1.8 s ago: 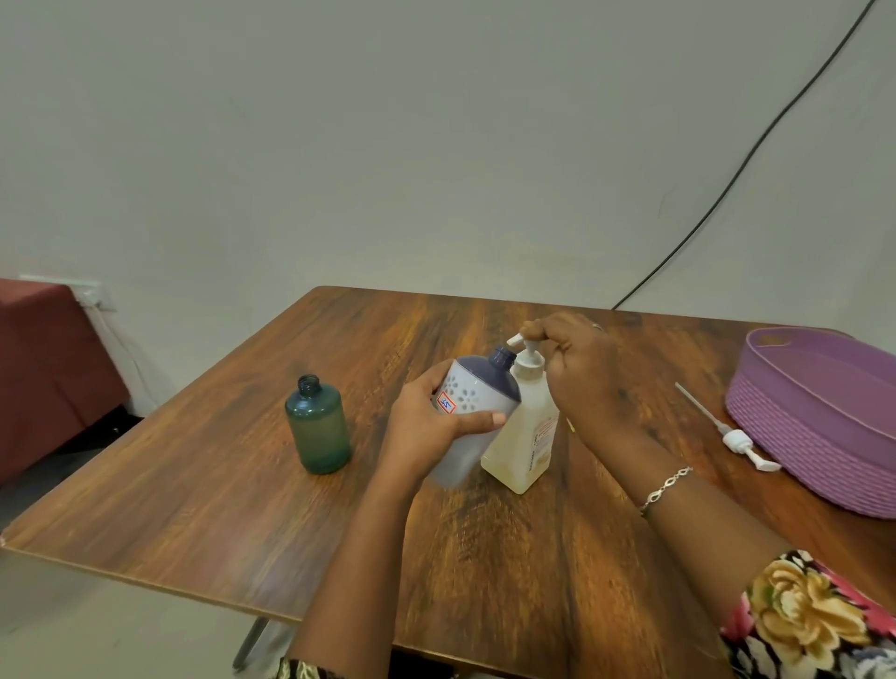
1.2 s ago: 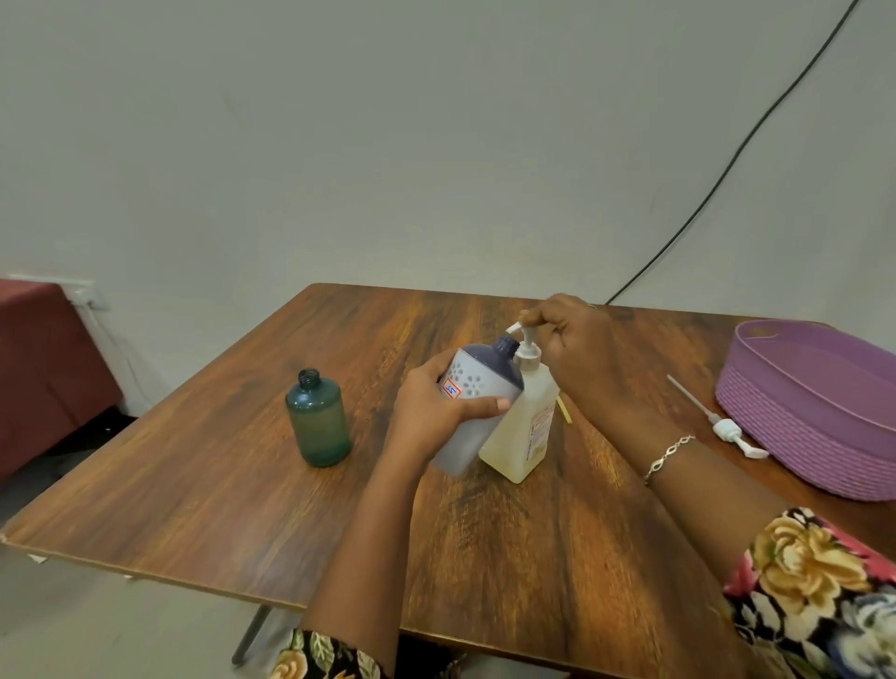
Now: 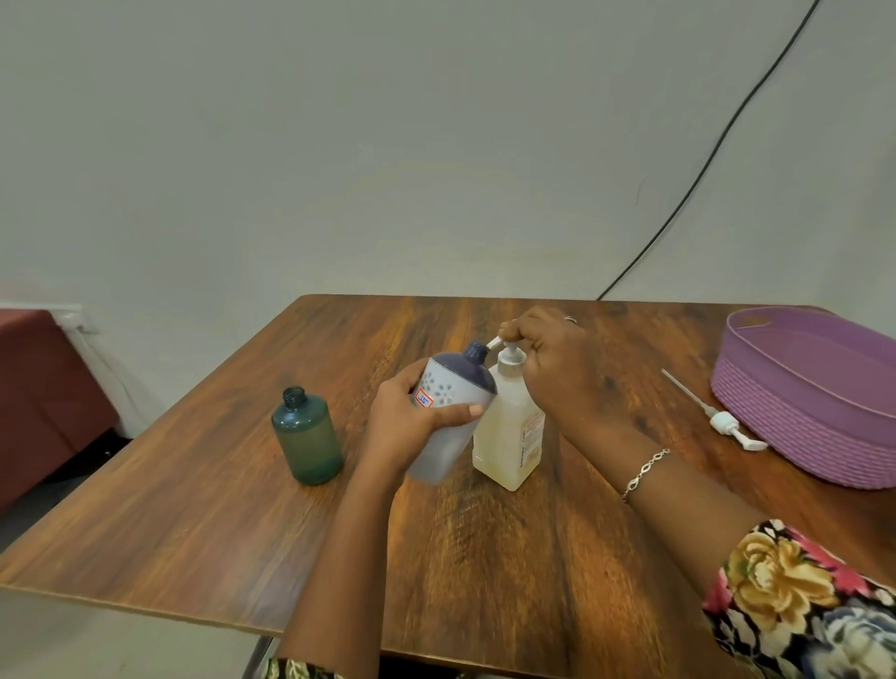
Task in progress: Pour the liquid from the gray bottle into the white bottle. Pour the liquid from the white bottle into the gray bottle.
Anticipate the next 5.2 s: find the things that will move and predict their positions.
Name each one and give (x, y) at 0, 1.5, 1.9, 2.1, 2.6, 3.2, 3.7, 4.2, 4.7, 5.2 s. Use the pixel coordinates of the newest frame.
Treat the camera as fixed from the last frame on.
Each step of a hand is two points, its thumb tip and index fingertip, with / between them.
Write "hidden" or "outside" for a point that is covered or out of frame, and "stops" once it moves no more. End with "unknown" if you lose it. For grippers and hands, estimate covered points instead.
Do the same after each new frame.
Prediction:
gray bottle with dark blue top: (449, 409) (535, 435) (585, 448) (590, 447) (593, 442) (580, 442) (582, 427) (578, 409) (572, 394) (573, 390)
left hand: (485, 403)/(456, 361) (562, 455)/(520, 382) (552, 398)/(535, 355) (470, 307)/(482, 294) (507, 312)/(538, 313) (518, 323)/(527, 322) (538, 319)/(522, 323) (527, 353)/(511, 316) (512, 356)/(523, 325) (511, 366)/(521, 324)
right hand: (523, 336)/(503, 335) (515, 471)/(542, 386) (548, 477)/(589, 398) (554, 482)/(595, 407) (571, 478)/(593, 401) (557, 475)/(581, 399) (545, 456)/(596, 383) (545, 434)/(591, 365) (542, 418)/(587, 350) (546, 416)/(583, 346)

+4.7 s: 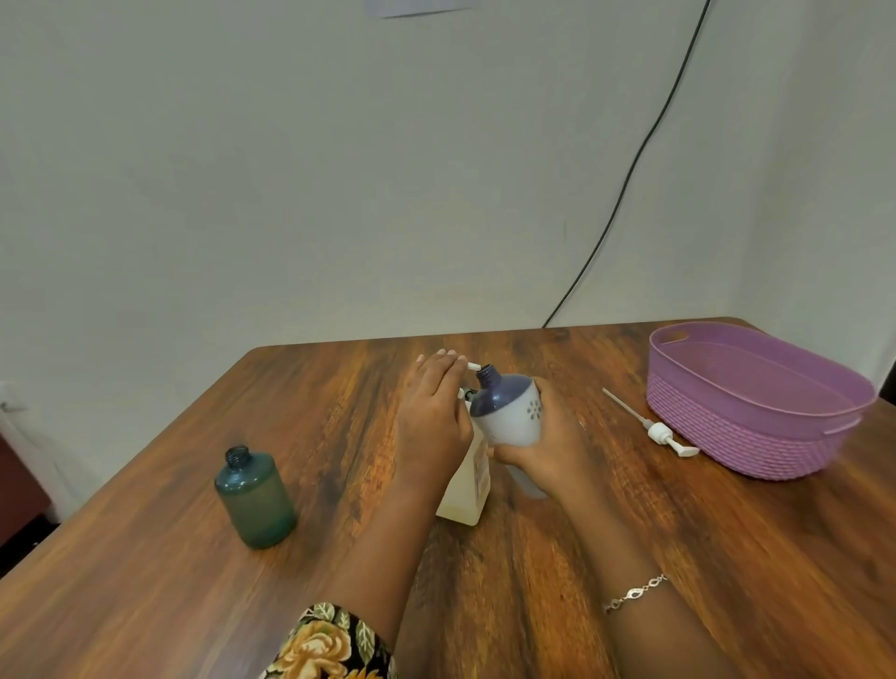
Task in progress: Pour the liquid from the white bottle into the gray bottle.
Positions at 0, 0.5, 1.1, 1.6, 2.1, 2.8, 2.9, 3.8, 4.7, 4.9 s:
left hand: (449, 392)/(459, 362) (452, 402)/(457, 361) (456, 412)/(462, 367) (455, 418)/(464, 370) (456, 409)/(467, 370) (455, 401)/(465, 368) (455, 407)/(465, 375) (458, 403)/(466, 374) (458, 400)/(467, 373) (454, 395)/(466, 370)

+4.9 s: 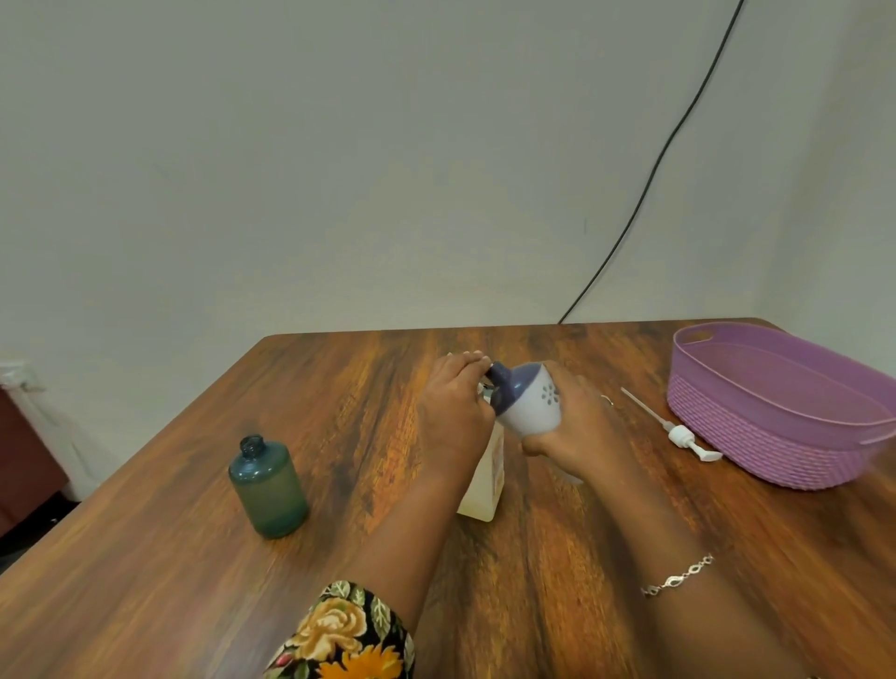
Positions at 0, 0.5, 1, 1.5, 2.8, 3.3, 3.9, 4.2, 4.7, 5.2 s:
left hand: (473, 391)/(486, 365) (471, 385)/(484, 360) (470, 387)/(484, 358) (465, 374)/(480, 350) (473, 384)/(487, 368) (471, 377)/(486, 366) (460, 373)/(481, 353) (466, 383)/(481, 364) stops

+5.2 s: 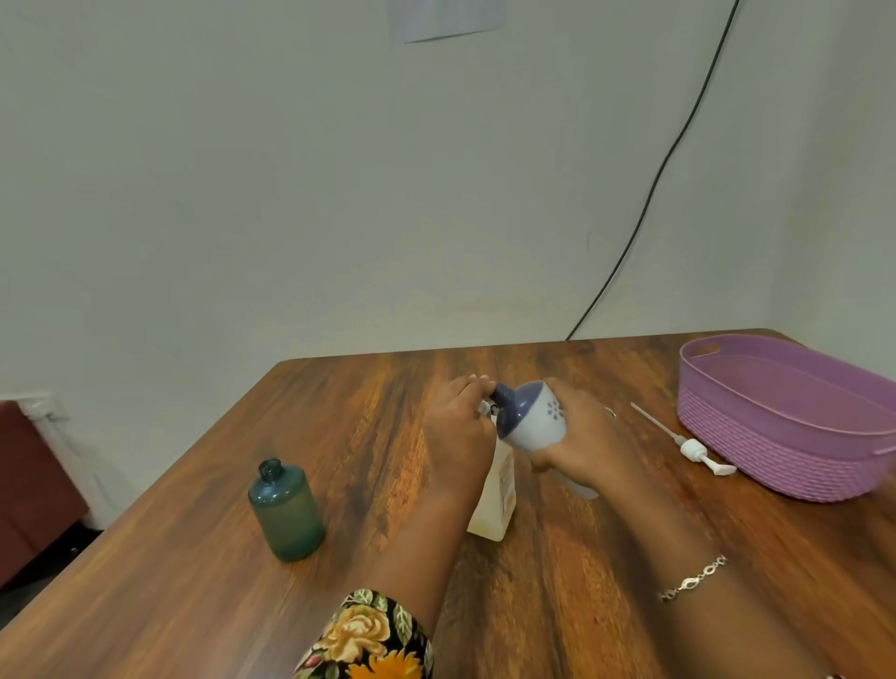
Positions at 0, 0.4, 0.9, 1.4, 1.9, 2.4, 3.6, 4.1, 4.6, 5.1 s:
left hand: (476, 404)/(491, 385) (471, 397)/(489, 379) (466, 393)/(488, 374) (465, 389)/(490, 375) (466, 388)/(487, 370) (472, 395)/(489, 373) (476, 409)/(489, 389) stops

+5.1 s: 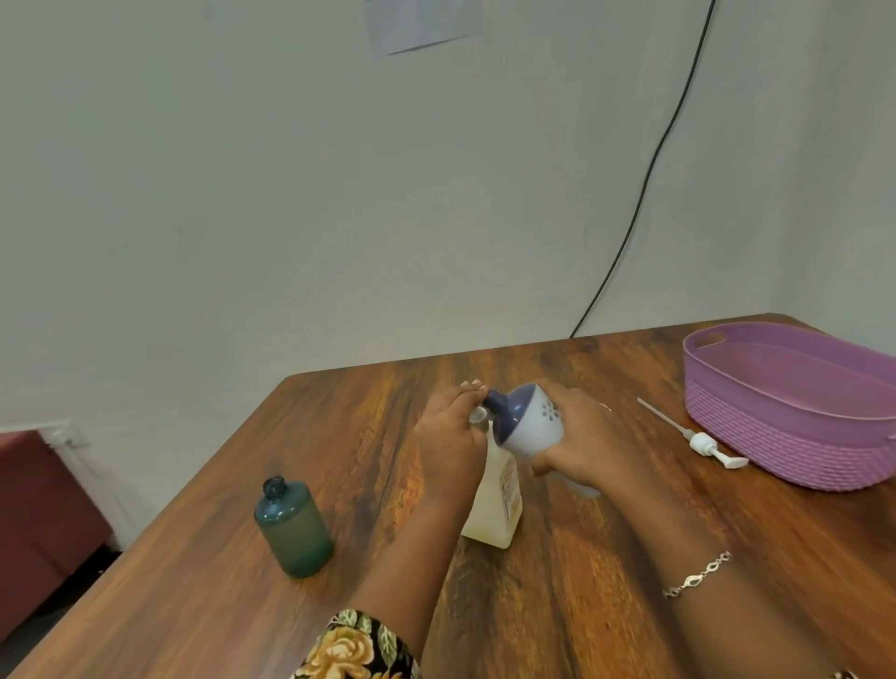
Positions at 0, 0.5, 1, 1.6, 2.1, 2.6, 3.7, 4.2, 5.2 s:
left hand: (472, 412)/(482, 391) (469, 412)/(482, 390) (472, 417)/(481, 395) (470, 421)/(484, 395) (471, 416)/(483, 394) (472, 424)/(486, 400) (473, 434)/(485, 393) (470, 420)/(483, 393) (470, 420)/(483, 394)

